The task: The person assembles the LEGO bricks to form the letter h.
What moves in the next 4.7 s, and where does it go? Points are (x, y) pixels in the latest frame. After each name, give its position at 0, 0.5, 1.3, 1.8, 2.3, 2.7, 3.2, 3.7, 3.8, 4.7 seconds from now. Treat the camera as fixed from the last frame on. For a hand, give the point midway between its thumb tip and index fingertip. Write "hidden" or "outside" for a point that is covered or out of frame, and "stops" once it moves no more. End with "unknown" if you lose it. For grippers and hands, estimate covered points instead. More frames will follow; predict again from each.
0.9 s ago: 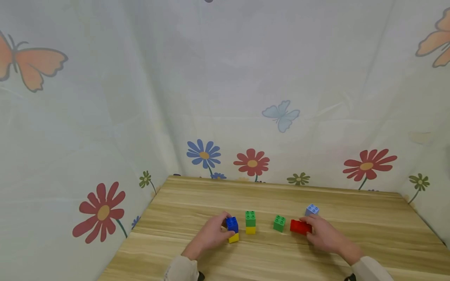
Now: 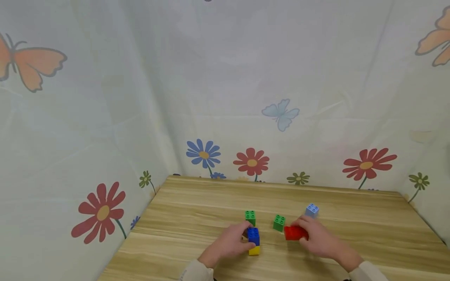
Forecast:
blue and yellow brick stack: (254, 241) (263, 245) (268, 246) (269, 246) (268, 246) (268, 248) stops
long red brick: (295, 233) (290, 234) (282, 235) (280, 235) (280, 235) (277, 236) stops
left hand: (251, 235) (260, 239) (266, 241) (267, 240) stops
right hand: (289, 229) (283, 231) (275, 233) (273, 233) (269, 233) (267, 234) stops

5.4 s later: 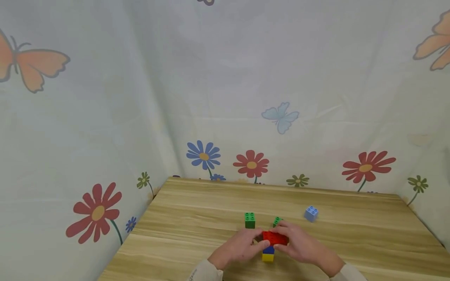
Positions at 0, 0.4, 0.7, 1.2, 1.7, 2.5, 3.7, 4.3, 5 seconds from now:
blue and yellow brick stack: (268, 253) (268, 253) (268, 253) (268, 253) (268, 253) (264, 252) (250, 250) stops
long red brick: (275, 238) (275, 238) (275, 238) (275, 238) (275, 238) (270, 237) (255, 236) stops
left hand: (264, 239) (264, 238) (264, 238) (265, 238) (264, 239) (260, 237) (245, 235) stops
right hand: (265, 238) (265, 238) (265, 238) (265, 238) (265, 237) (269, 235) (252, 214) (245, 214) (251, 218)

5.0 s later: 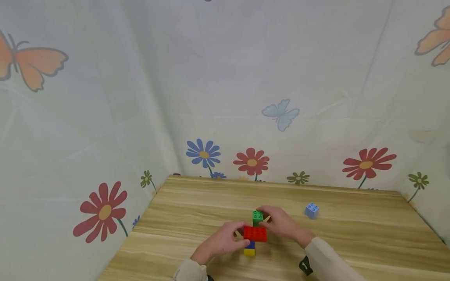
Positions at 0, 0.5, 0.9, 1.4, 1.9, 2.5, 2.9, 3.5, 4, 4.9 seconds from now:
blue and yellow brick stack: (250, 248) (249, 248) (250, 249) (249, 251) (256, 252) (257, 252) (260, 252) stops
long red brick: (255, 233) (255, 233) (255, 233) (256, 233) (261, 234) (263, 234) (266, 234) stops
green and yellow brick stack: (258, 219) (269, 226) (275, 233) (279, 243) stops
left hand: (247, 233) (249, 233) (251, 230) (258, 233) (263, 234) (266, 232) (268, 232) stops
right hand: (252, 216) (262, 217) (268, 225) (273, 235) (272, 237) stops

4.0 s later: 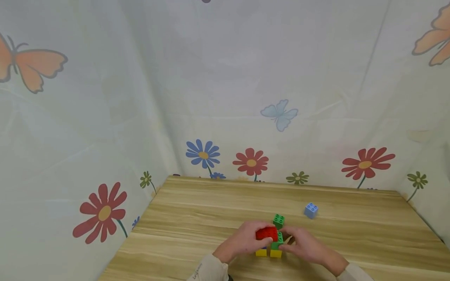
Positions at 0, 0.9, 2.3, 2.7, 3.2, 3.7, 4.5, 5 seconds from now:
left hand: (270, 231) (270, 232) (270, 233) (264, 232) (259, 232) stops
right hand: (270, 238) (270, 239) (270, 239) (271, 239) (272, 239) (279, 228) (273, 216) (272, 218)

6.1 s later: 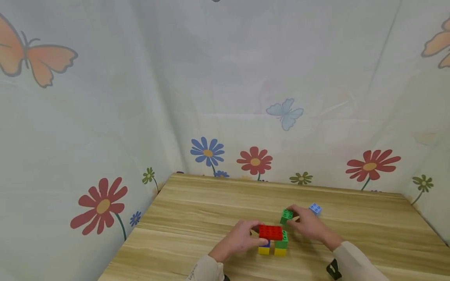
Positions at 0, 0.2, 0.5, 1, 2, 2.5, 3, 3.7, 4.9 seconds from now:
green square brick: (286, 216) (287, 216) (286, 214) (284, 210) (277, 216) (274, 219) (273, 221) stops
right hand: (279, 214) (279, 213) (278, 211) (276, 207) (268, 212) (265, 216) (265, 219) (262, 220) (261, 219)

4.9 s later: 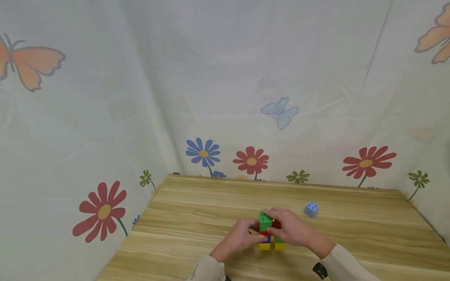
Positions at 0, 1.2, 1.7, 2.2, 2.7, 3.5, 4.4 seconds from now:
right hand: (257, 220) (258, 220) (262, 218) (276, 214) (293, 210) (304, 206) (302, 206)

